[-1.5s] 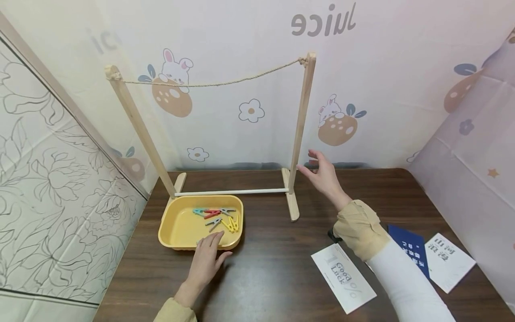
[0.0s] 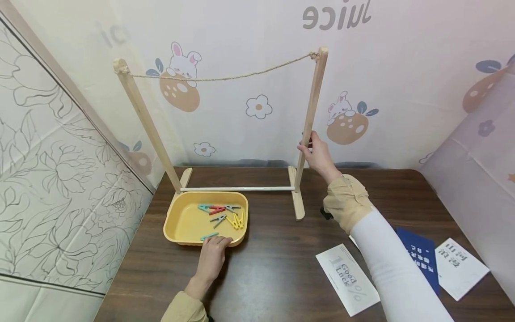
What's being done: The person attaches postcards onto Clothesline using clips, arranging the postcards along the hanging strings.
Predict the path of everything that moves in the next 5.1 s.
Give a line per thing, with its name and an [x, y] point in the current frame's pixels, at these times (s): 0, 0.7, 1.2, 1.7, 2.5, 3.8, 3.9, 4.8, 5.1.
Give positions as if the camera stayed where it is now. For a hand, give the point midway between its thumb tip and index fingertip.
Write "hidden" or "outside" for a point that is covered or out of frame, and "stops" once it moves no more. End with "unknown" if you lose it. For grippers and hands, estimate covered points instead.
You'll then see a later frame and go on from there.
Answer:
wooden clothesline rack with string: [237, 189] [240, 189] [249, 188] [254, 189] [265, 189] [273, 188] stops
yellow plastic basket: [206, 218] [211, 219] [217, 217] [227, 217] [238, 217] [252, 217] stops
left hand: [235, 243] [240, 243] [246, 242] [257, 242] [269, 242] [285, 243] [287, 244] [270, 228] [266, 225]
right hand: [310, 140] [314, 141] [326, 141] [334, 142] [348, 143] [359, 142] [359, 142] [358, 143] [358, 146]

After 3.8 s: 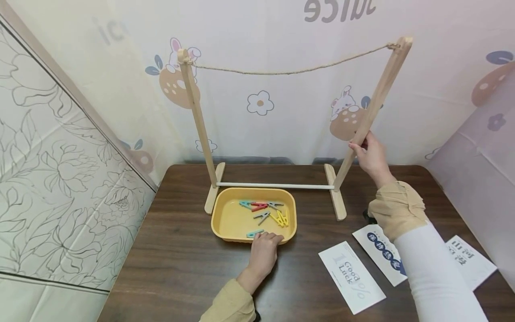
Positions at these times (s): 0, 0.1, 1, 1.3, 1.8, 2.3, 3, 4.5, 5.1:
left hand: [288, 241] [289, 242] [272, 226] [268, 223] [268, 221] [267, 222] [266, 222] [266, 223] [267, 217]
right hand: [363, 139] [363, 139] [362, 139] [362, 143] [363, 151] [354, 170] [323, 204] [301, 225] [302, 226]

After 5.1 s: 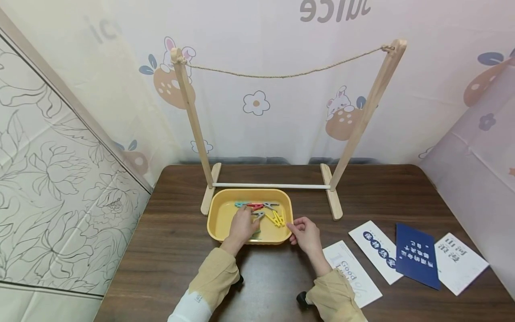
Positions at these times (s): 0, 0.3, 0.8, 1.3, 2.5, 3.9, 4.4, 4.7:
right hand: [299, 225] [299, 226] [299, 226] [302, 227] [350, 261] [359, 276] [362, 274] [365, 273]

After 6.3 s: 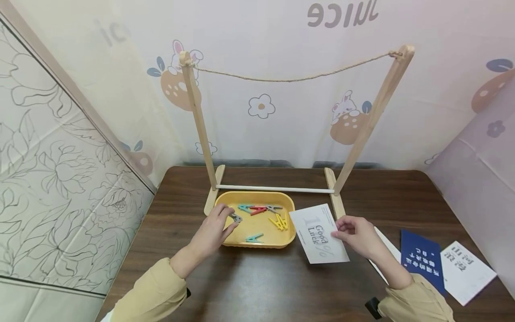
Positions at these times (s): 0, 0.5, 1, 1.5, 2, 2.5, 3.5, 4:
gray clothespin: [236, 217] [231, 204] [227, 188] [220, 170] [212, 149] [205, 132] [198, 92] [197, 70]
white Good Luck postcard: [319, 234] [297, 218] [280, 206] [265, 193] [254, 181] [243, 169] [226, 147] [222, 131]
left hand: [244, 221] [238, 205] [234, 187] [224, 166] [217, 145] [210, 126] [202, 82] [200, 57]
right hand: [343, 234] [321, 218] [305, 205] [289, 194] [279, 182] [267, 170] [251, 149] [247, 132]

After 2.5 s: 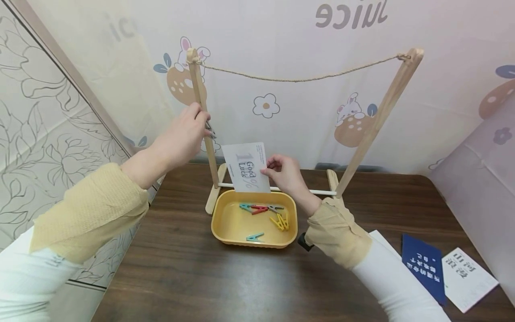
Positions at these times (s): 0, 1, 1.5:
gray clothespin: [210, 130] [205, 89] [205, 68]
white Good Luck postcard: [246, 168] [230, 145] [227, 129]
left hand: [216, 124] [209, 80] [208, 55]
right hand: [271, 170] [256, 148] [251, 131]

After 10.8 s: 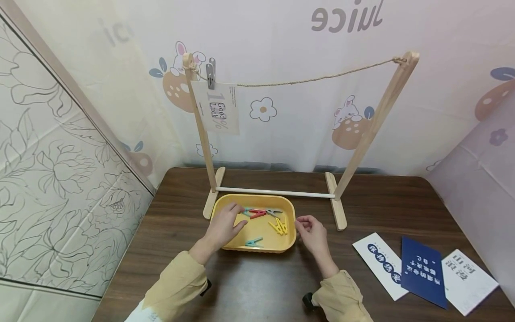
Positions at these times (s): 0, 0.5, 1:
left hand: [253, 219] [259, 224] [262, 233]

